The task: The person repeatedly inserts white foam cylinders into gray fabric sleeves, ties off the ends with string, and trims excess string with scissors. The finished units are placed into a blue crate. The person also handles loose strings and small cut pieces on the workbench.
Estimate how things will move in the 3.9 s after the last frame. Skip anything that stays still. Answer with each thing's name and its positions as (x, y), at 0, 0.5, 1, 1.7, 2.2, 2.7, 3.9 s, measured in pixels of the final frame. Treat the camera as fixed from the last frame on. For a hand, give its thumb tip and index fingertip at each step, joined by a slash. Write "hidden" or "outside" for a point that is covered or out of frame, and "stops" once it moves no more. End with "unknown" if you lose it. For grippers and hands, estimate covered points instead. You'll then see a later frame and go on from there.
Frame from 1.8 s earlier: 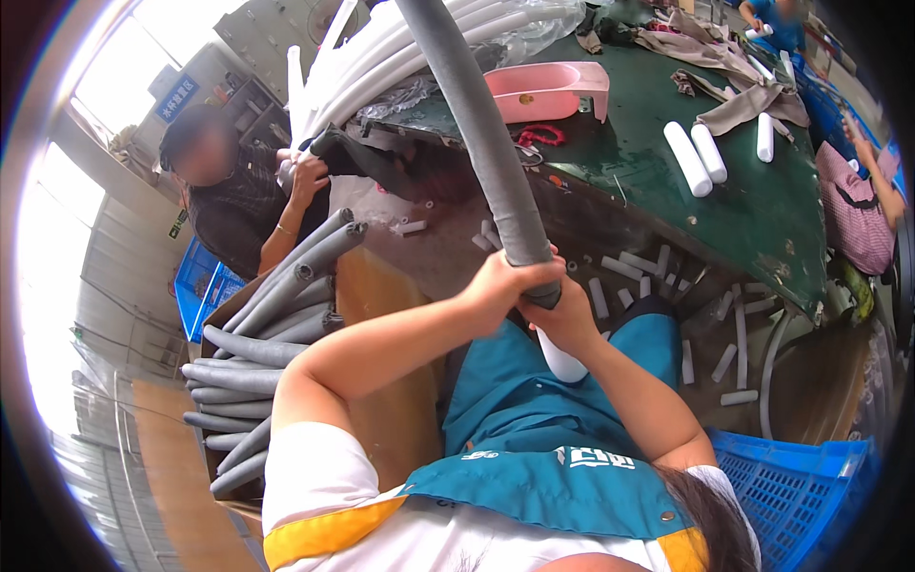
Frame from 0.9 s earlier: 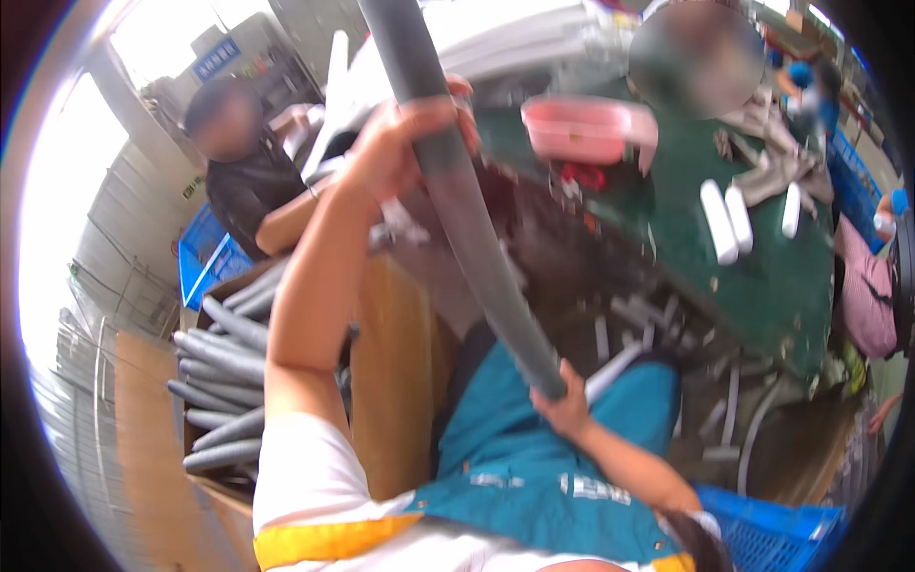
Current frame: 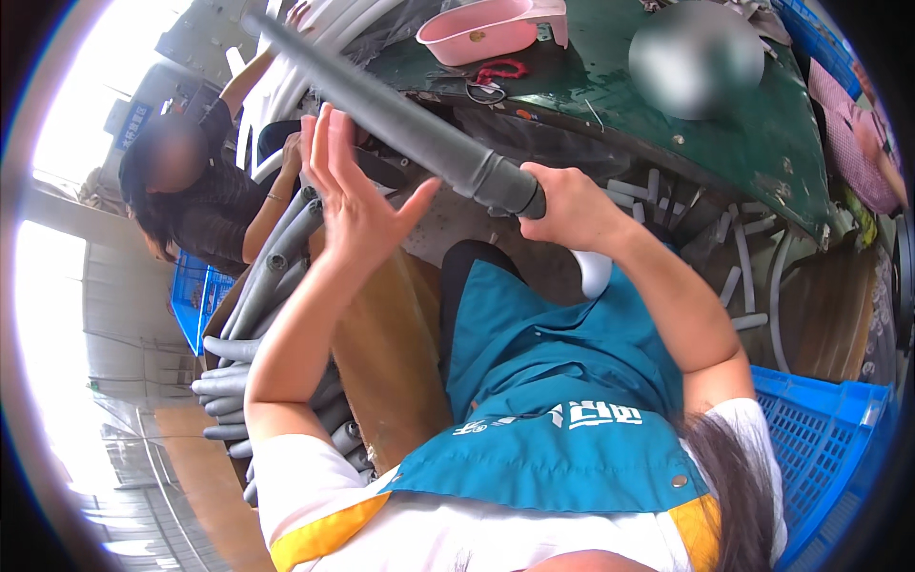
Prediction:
foam tube in gray sleeve: (407, 126) (400, 358) (452, 344) (457, 379) (415, 334) (410, 340) (427, 340)
red-handled scissors: (493, 80) (493, 80) (493, 80) (493, 80) (493, 80) (491, 99) (541, 270)
left hand: (420, 178)/(383, 121) (460, 336)/(462, 303) (461, 375)/(469, 348) (450, 283)/(494, 311) (472, 252)/(482, 272) (457, 256)/(480, 279) (500, 247)/(501, 259)
right hand: (524, 222)/(518, 191) (497, 227)/(488, 217) (554, 234)/(543, 218) (477, 332)/(473, 324) (509, 199)/(504, 183) (506, 101)/(502, 72) (528, 284)/(523, 290)

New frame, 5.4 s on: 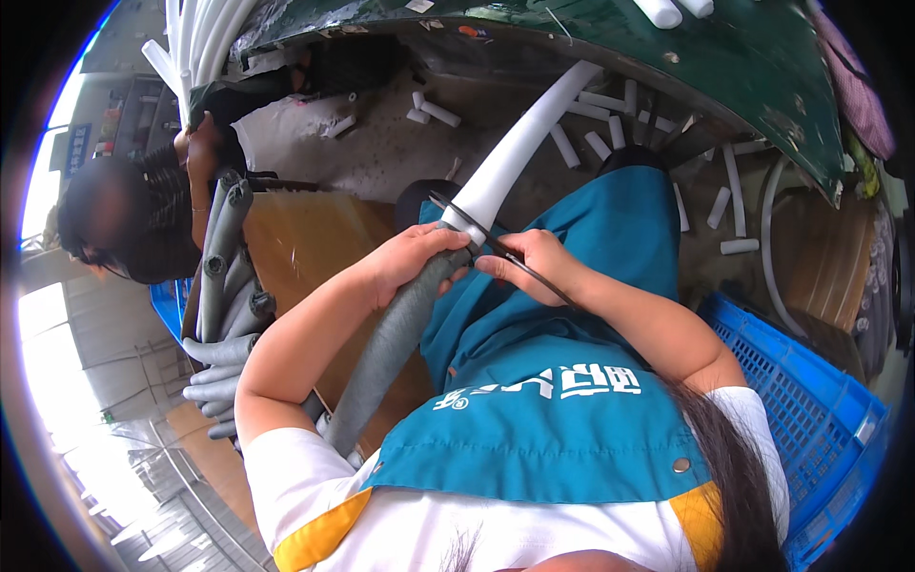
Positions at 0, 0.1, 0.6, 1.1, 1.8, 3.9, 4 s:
foam tube in gray sleeve: (393, 336) (389, 337) (339, 339) (282, 340) (290, 346) (200, 337) (200, 337)
red-handled scissors: (500, 249) (500, 248) (485, 22) outside hidden hidden hidden
left hand: (465, 235)/(469, 246) (463, 233)/(469, 244) (373, 265)/(413, 228) (341, 292)/(373, 268) (381, 264)/(408, 241) (348, 262)/(347, 186) (374, 244)/(402, 171)
right hand: (476, 267)/(499, 275) (479, 264)/(502, 276) (487, 60)/(486, 15) outside (366, 228)/(308, 236) (544, 205)/(539, 211) (546, 206)/(540, 212)

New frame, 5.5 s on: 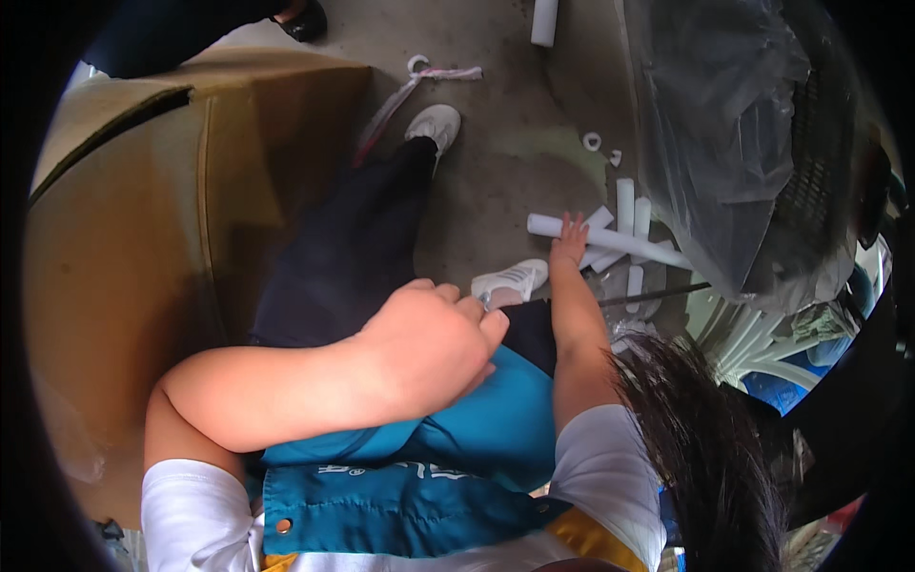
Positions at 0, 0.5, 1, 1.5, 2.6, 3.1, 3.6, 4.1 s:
white foam tube piece: (603, 239) (629, 244) outside outside (544, 451) (514, 468) (513, 494) (513, 479)
left hand: (478, 365)/(479, 327) (489, 307)/(483, 271) (543, 125)/(576, 51) unknown
right hand: (554, 243)/(561, 228) (566, 245)/(588, 223) (536, 547)/outside (534, 567)/outside (529, 460)/(566, 439) (484, 454)/(522, 459) (481, 476)/(527, 485) (483, 464)/(534, 464)

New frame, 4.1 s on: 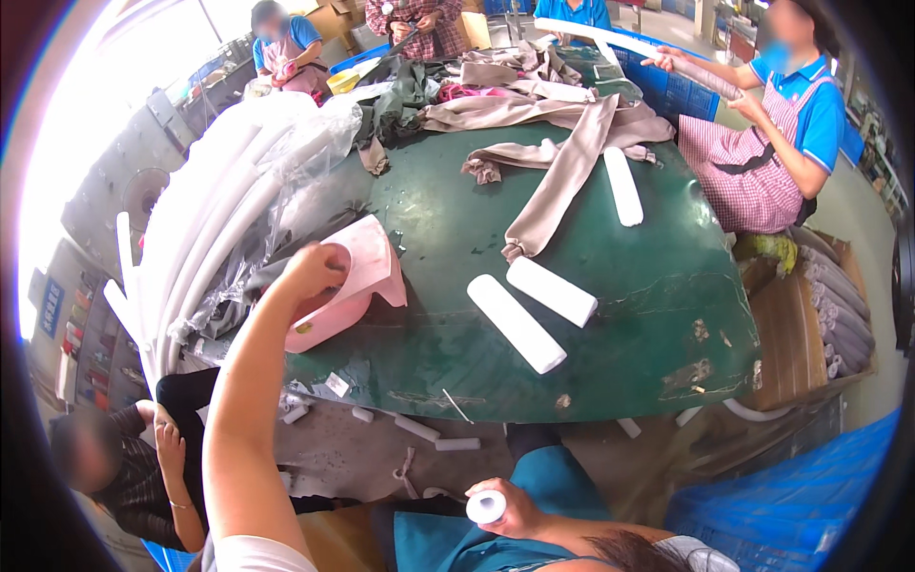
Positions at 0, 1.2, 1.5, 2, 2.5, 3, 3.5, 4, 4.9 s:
white foam tube piece: (488, 508) (458, 490) (461, 508) (477, 511) (480, 523) (480, 525) (478, 521) (473, 509) (453, 557)
empty gray fabric sleeve: (293, 257) (273, 387) (331, 454) (368, 472) (371, 486) (375, 481) (378, 475) (374, 484) (361, 478)
left hand: (342, 278)/(339, 266) (324, 431)/(302, 420) (410, 508)/(388, 496) (454, 537)/(443, 523) (453, 551)/(439, 537) (461, 540)/(452, 533) (444, 534)/(441, 525) (451, 538)/(438, 538) (436, 535)/(423, 537)
right hand: (475, 520)/(477, 492) (445, 508)/(441, 491) (440, 522)/(446, 513) (460, 526)/(457, 515) (457, 545)/(456, 529) (465, 545)/(461, 534) (460, 540)/(459, 523) (459, 525)/(460, 506) (446, 559)/(445, 548)

